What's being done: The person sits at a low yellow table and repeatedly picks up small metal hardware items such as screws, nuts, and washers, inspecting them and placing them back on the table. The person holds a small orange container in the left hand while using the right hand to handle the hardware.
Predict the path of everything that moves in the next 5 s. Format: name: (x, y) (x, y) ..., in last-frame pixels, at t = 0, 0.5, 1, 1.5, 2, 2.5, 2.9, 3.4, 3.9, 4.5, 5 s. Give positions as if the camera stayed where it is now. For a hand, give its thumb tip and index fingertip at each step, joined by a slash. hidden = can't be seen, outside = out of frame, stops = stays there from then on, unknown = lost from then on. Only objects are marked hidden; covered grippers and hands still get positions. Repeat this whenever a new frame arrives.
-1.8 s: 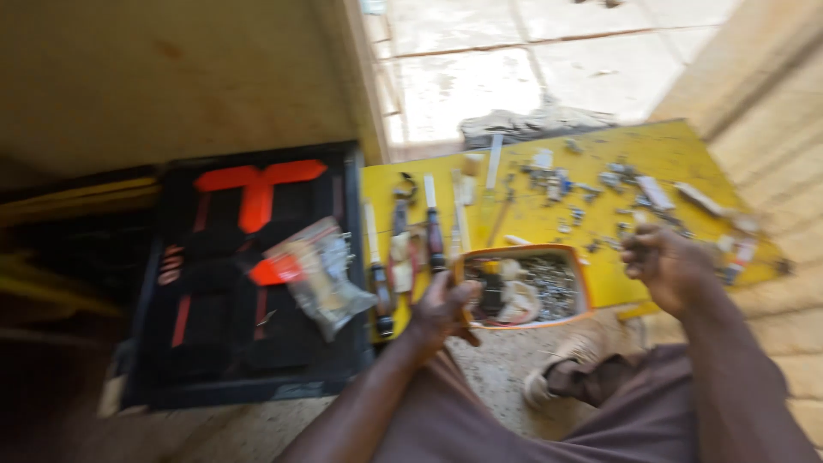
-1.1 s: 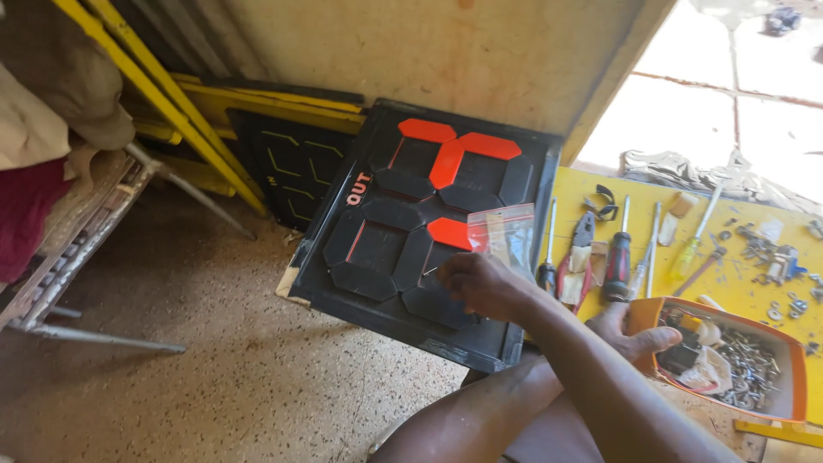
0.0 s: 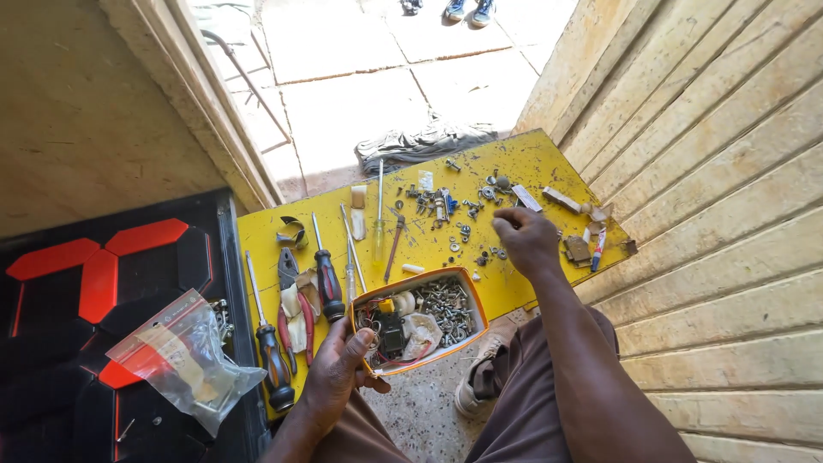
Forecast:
right hand: (495, 221)/(494, 215) (481, 211)/(474, 216) (500, 228)/(483, 225) (481, 247)/(468, 241) (492, 215)/(486, 207) (468, 203)/(465, 188) (471, 212)/(466, 210) (482, 263)/(474, 257) (486, 212)/(486, 203) (497, 188)/(492, 191) (497, 188)/(489, 182)

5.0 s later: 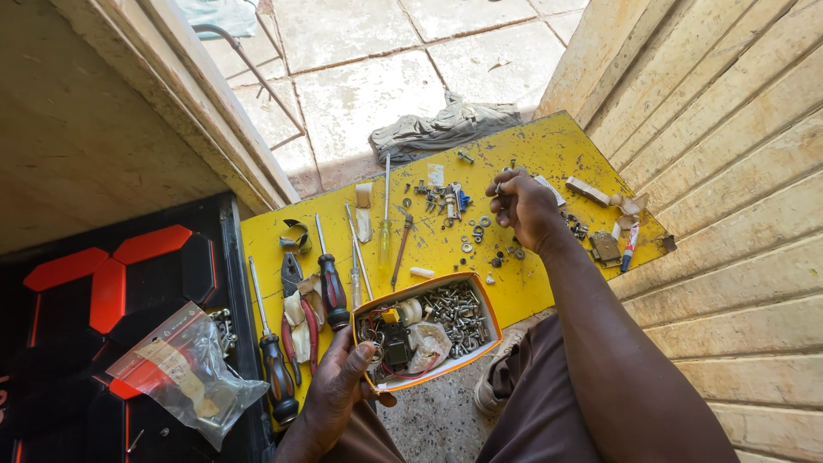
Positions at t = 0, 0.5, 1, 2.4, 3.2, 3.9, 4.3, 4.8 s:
right hand: (508, 188)/(499, 182) (471, 208)/(469, 206) (494, 185)/(499, 178) (527, 230)/(527, 232) (514, 240)/(513, 242) (572, 223)/(568, 221) (589, 232)/(588, 225) (570, 230)/(568, 226)

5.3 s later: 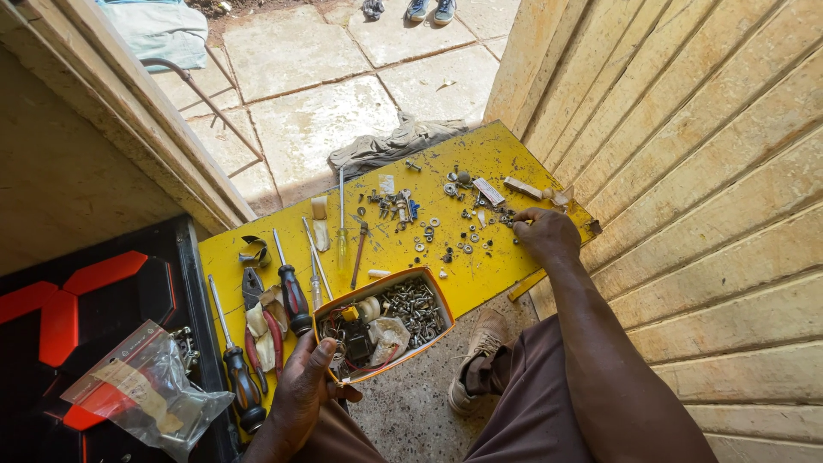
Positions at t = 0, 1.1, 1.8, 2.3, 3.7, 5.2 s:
small flat white box: (489, 192) (489, 192) (489, 192) hidden (505, 196) (479, 188)
right hand: (516, 223)/(515, 221) (505, 215)/(508, 228) (485, 198)/(485, 200) (451, 189)/(457, 192) (446, 195)/(449, 194) (409, 306)/(410, 320)

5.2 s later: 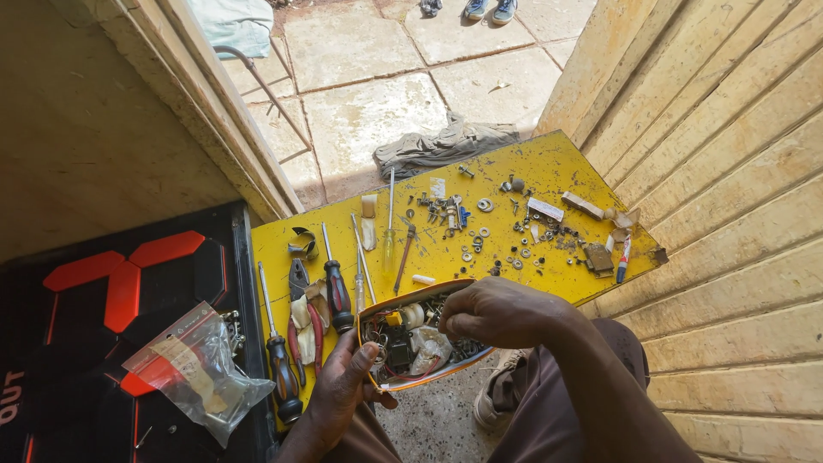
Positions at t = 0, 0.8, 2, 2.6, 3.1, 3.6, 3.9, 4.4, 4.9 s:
orange container of screws: (424, 336) (427, 328) (563, 348) (471, 319) (421, 327) (422, 331) (426, 337) (423, 333) (417, 330)
spark plug: (451, 216) (454, 203) (399, 278) (260, 297) stops
left hand: (373, 343)/(378, 319) (369, 334)/(369, 319) (484, 371)/(442, 324) (422, 328)/(424, 310) (368, 338)/(374, 317) (367, 341)/(372, 319) (366, 344)/(370, 323) (367, 340)/(371, 319) (361, 338)/(368, 317)
right hand: (449, 324)/(447, 338) (439, 208)/(450, 186) (396, 282)/(394, 276) (361, 306)/(355, 315) (366, 271)/(356, 269) (407, 187)/(399, 176) (383, 213)/(400, 189) (423, 228)/(417, 235) (430, 204)/(427, 199)

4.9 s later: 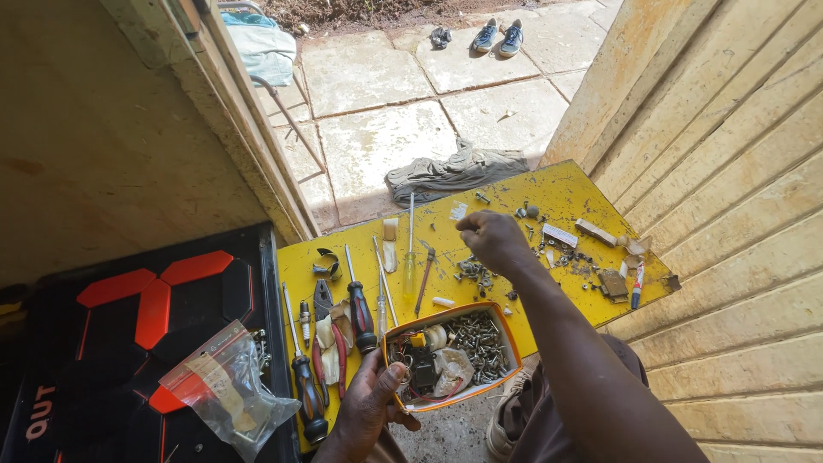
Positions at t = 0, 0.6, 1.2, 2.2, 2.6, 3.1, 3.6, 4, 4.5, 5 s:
right hand: (461, 233)/(456, 228) (509, 227)/(491, 219) (467, 267)/(472, 268) (460, 265)/(462, 265) (462, 265)/(465, 266) (480, 258)/(479, 259) (471, 258)/(470, 261) (464, 256)/(463, 257) (491, 234)/(484, 238) (447, 269)/(446, 267)

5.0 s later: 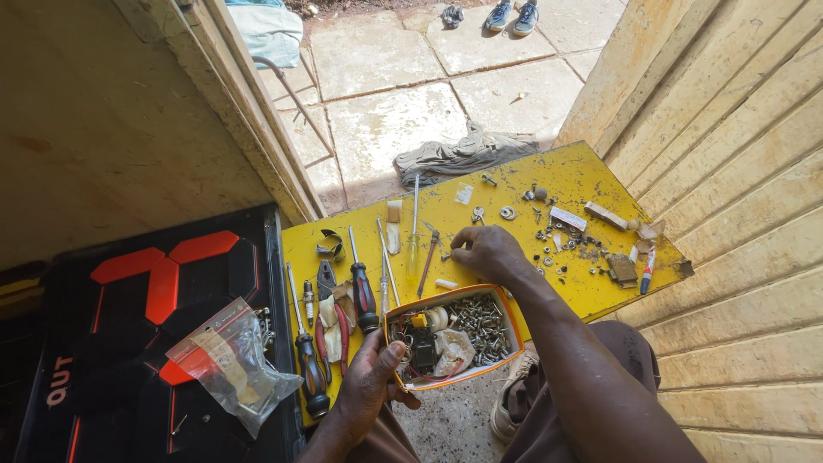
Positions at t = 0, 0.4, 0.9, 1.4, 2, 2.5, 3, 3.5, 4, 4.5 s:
right hand: (452, 252)/(452, 250) (457, 233)/(453, 234) (453, 254)/(454, 256) (467, 303)/(442, 293) (480, 291)/(445, 298) (475, 263)/(471, 259) (520, 240)/(498, 230) (474, 272)/(480, 272) (520, 242)/(510, 249) (479, 276)/(476, 279)

